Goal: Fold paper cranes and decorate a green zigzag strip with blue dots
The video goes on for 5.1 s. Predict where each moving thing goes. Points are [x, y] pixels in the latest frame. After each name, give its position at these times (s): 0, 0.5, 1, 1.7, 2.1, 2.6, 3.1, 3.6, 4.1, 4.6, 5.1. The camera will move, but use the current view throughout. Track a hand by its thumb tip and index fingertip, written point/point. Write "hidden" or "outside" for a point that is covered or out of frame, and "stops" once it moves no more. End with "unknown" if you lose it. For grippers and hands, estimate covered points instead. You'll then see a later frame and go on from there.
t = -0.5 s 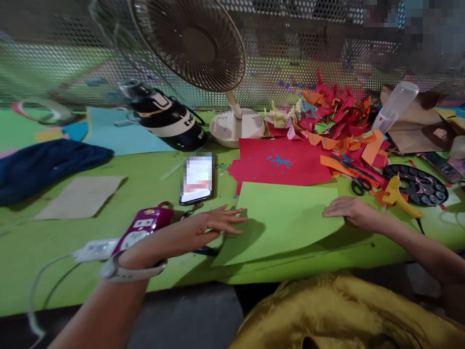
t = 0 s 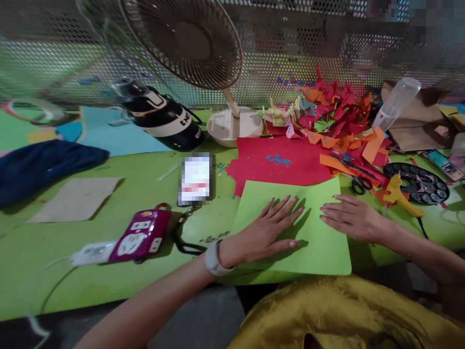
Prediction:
light green paper sheet: [294, 228] [293, 221] [288, 220] [282, 210] [281, 211] [278, 208] [276, 209] [275, 209] [272, 209] [272, 205] [275, 206]
left hand: [296, 245]/[306, 210] [299, 236]/[299, 204] [292, 230]/[289, 201] [290, 187]/[284, 194] [287, 188]/[286, 188] [282, 184]/[278, 186] [277, 182]/[273, 184] [273, 182]/[270, 185] [271, 183]/[270, 178] [272, 207]/[270, 175] [271, 213]/[278, 187]
right hand: [336, 222]/[322, 222] [334, 228]/[318, 225] [338, 213]/[323, 215] [309, 194]/[311, 194] [314, 207]/[307, 194] [309, 236]/[297, 205] [307, 233]/[298, 199] [308, 231]/[299, 199] [309, 229]/[300, 200] stops

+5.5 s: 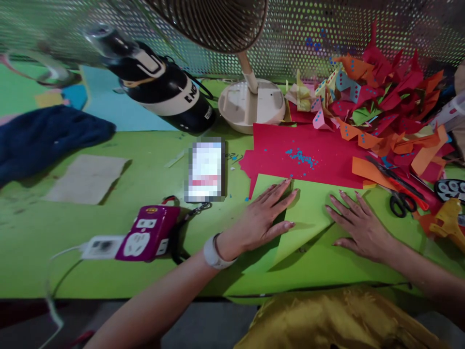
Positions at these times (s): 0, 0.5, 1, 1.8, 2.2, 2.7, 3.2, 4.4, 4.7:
right hand: [331, 244]/[325, 210] [331, 242]/[325, 208] [336, 230]/[331, 203] [333, 234]/[326, 208] [329, 236]/[323, 209] [328, 233]/[327, 202] [329, 227]/[339, 196] [328, 238]/[335, 200] [329, 237]/[337, 200]

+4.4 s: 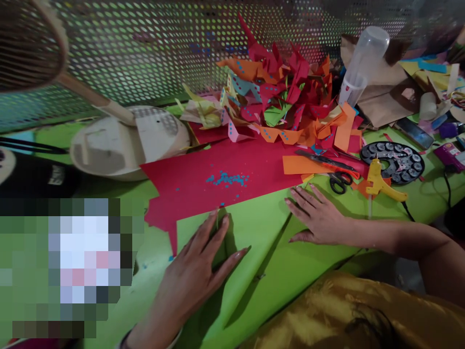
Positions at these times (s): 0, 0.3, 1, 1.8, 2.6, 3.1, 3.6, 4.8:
left hand: [239, 251]/[228, 216] [240, 251]/[229, 215] [244, 249]/[233, 215] [242, 249]/[233, 215] [239, 248]/[231, 215] [241, 246]/[237, 214] [240, 238]/[238, 212] [234, 230]/[240, 209]
right hand: [290, 244]/[285, 203] [290, 243]/[286, 203] [295, 233]/[290, 201] [293, 235]/[288, 201] [294, 224]/[298, 192] [298, 210]/[304, 184] [289, 238]/[271, 201] [283, 279]/[249, 249]

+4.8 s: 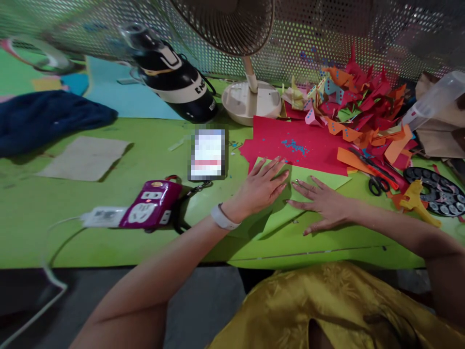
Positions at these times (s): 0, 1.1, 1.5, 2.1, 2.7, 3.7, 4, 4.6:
light green paper sheet: [283, 194] [287, 195] [288, 196] [288, 195] [286, 195] [279, 184] [293, 190] [299, 168]
left hand: [284, 185]/[291, 174] [287, 191]/[289, 174] [287, 191]/[289, 174] [285, 190]/[288, 174] [284, 191]/[287, 174] [287, 170]/[295, 134] [292, 156]/[286, 159] [280, 149]/[273, 149]
right hand: [304, 237]/[287, 204] [325, 222]/[324, 184] [309, 231]/[313, 189] [272, 279]/[256, 240] [335, 193]/[339, 174] [344, 165]/[338, 165] [349, 135]/[343, 113] [327, 181]/[324, 162]

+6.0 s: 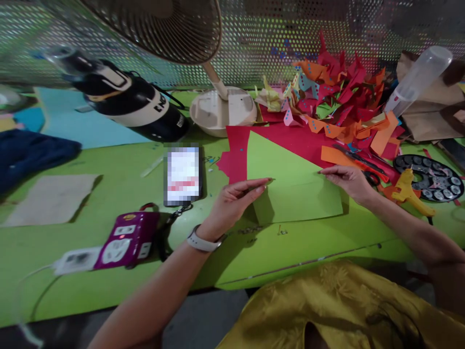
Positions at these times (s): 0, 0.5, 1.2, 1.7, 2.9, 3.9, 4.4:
light green paper sheet: [288, 182] [280, 174] [274, 167] [267, 166] [286, 200] [292, 207] [293, 206]
left hand: [266, 189]/[268, 181] [268, 196]/[263, 175] [261, 192]/[260, 177] [250, 190]/[246, 184] [267, 178]/[258, 184] [294, 220]/[297, 195] [294, 220]/[295, 194]
right hand: [324, 177]/[319, 174] [323, 189]/[317, 169] [325, 188]/[321, 171] [332, 181]/[325, 176] [334, 172]/[335, 169] [325, 180]/[327, 180] [328, 180]/[324, 173]

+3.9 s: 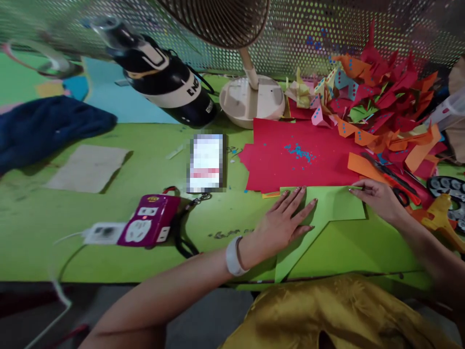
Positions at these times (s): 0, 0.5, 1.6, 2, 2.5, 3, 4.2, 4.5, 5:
light green paper sheet: [309, 213] [311, 213] [308, 214] [310, 214] [310, 214] [310, 214] [305, 213] [301, 211] [299, 214]
left hand: [309, 227]/[316, 201] [309, 227]/[314, 201] [304, 224]/[310, 201] [304, 226]/[310, 203] [307, 227]/[310, 202] [308, 224]/[312, 200] [305, 227]/[306, 195] [295, 232]/[292, 192] [324, 185]/[309, 193]
right hand: [350, 192]/[349, 191] [351, 192]/[347, 182] [342, 219]/[327, 210] [332, 232]/[327, 207] [321, 229]/[315, 198] [331, 230]/[329, 190] [327, 219]/[327, 186] [330, 216]/[332, 184] [328, 216]/[332, 185]

